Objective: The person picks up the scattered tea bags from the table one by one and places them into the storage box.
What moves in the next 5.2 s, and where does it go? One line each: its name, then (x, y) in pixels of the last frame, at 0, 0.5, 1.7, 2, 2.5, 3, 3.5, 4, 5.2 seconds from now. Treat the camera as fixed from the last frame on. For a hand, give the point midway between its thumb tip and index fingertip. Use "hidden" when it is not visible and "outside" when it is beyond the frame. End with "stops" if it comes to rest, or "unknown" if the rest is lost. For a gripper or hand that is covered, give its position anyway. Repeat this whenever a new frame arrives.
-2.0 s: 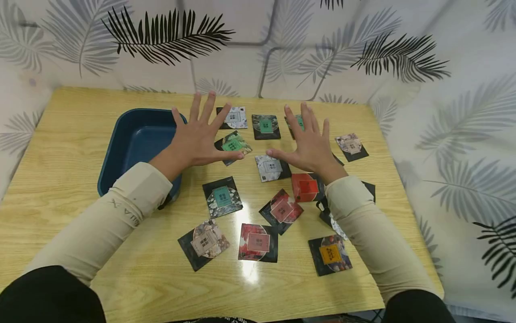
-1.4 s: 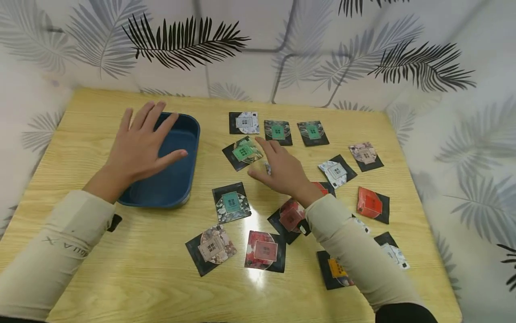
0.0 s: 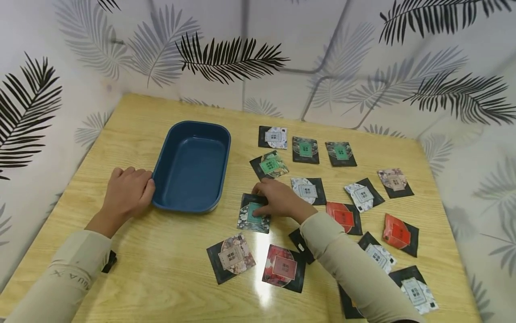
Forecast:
teal and black tea bag: (255, 214) (258, 206) (229, 171) (215, 174) (198, 184) (191, 197) stops
beige-pink and black tea bag: (231, 257) (231, 257) (231, 257) (231, 257) (231, 257) (231, 257) (231, 257) (231, 259) (215, 220)
right hand: (255, 200) (264, 189) (246, 157) (234, 158) (217, 167) (214, 174) (215, 210) (228, 241) (224, 205)

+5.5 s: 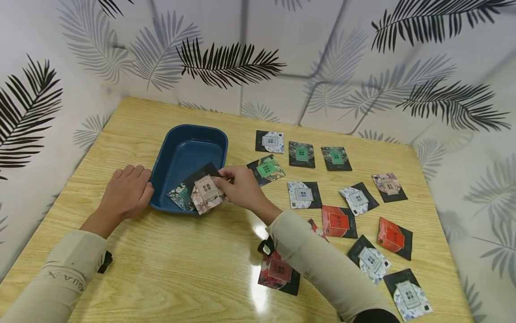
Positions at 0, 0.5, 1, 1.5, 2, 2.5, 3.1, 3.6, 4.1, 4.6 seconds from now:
beige-pink and black tea bag: (206, 188) (194, 175) (181, 173) stops
light green and black tea bag: (266, 170) (266, 170) (266, 170) (266, 170) (262, 170) (265, 170) (258, 164) (229, 156) (203, 173) (201, 177)
right hand: (219, 181) (213, 175) (217, 163) (252, 153) (268, 168) (274, 170) (272, 160) (247, 151) (221, 162) (234, 154)

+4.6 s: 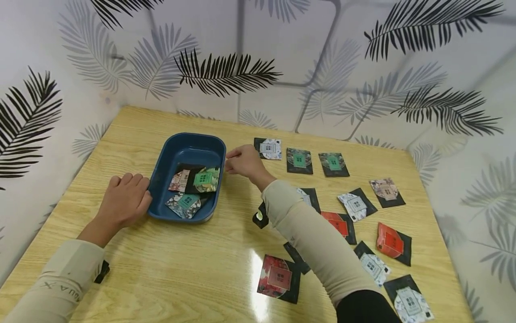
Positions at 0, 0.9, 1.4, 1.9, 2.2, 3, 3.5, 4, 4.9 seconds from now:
white and black tea bag: (268, 148) (264, 149) (264, 152) (256, 147) (232, 141) (202, 163) stops
crimson and black tea bag: (279, 279) (279, 279) (279, 279) (279, 279) (279, 279) (279, 279) (279, 279) (279, 279) (269, 266)
right hand: (232, 160) (270, 144) (272, 149) (269, 144) (249, 140) (223, 152) (229, 159) (268, 222) (268, 245)

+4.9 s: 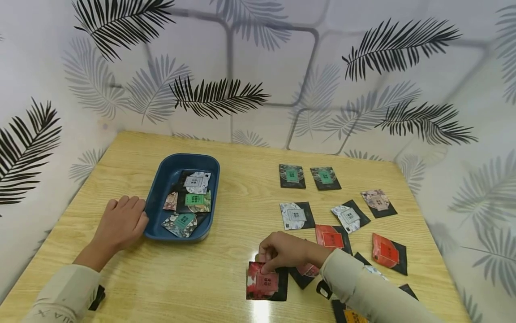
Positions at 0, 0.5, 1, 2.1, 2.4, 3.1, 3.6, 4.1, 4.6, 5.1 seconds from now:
crimson and black tea bag: (267, 282) (234, 220) (187, 205) (195, 215) stops
white and black tea bag: (297, 215) (297, 215) (297, 215) (297, 215) (296, 216) (278, 205) (207, 185) (177, 203) stops
right hand: (264, 259) (246, 204) (205, 196) (295, 199) (299, 213) (287, 200) (231, 184) (203, 196) (276, 172) (293, 177)

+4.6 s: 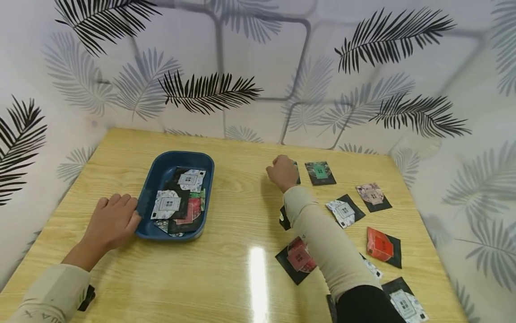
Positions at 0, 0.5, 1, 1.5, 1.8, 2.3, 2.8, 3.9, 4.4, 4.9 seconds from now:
dark green and black tea bag: (296, 170) (283, 172) (275, 174) (232, 158) (200, 169) (178, 179) stops
dark green and black tea bag: (320, 173) (320, 173) (320, 173) (320, 173) (320, 173) (320, 173) (320, 173) (318, 175) (290, 171) (215, 166)
right hand: (271, 169) (288, 173) (286, 172) (250, 159) (221, 165) (206, 167) (270, 155) (318, 175) (298, 168) (234, 166)

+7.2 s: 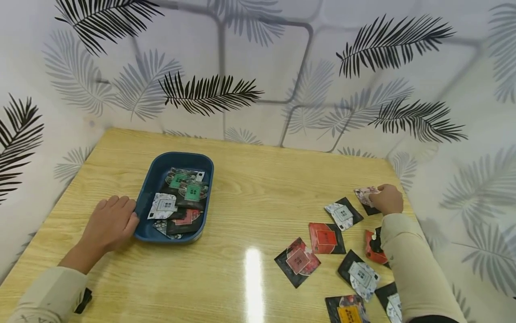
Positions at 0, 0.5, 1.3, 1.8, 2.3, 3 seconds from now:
beige-pink and black tea bag: (368, 199) (368, 199) (358, 182) (297, 166) (213, 185) (170, 214)
right hand: (367, 190) (367, 193) (361, 177) (307, 161) (234, 176) (190, 201)

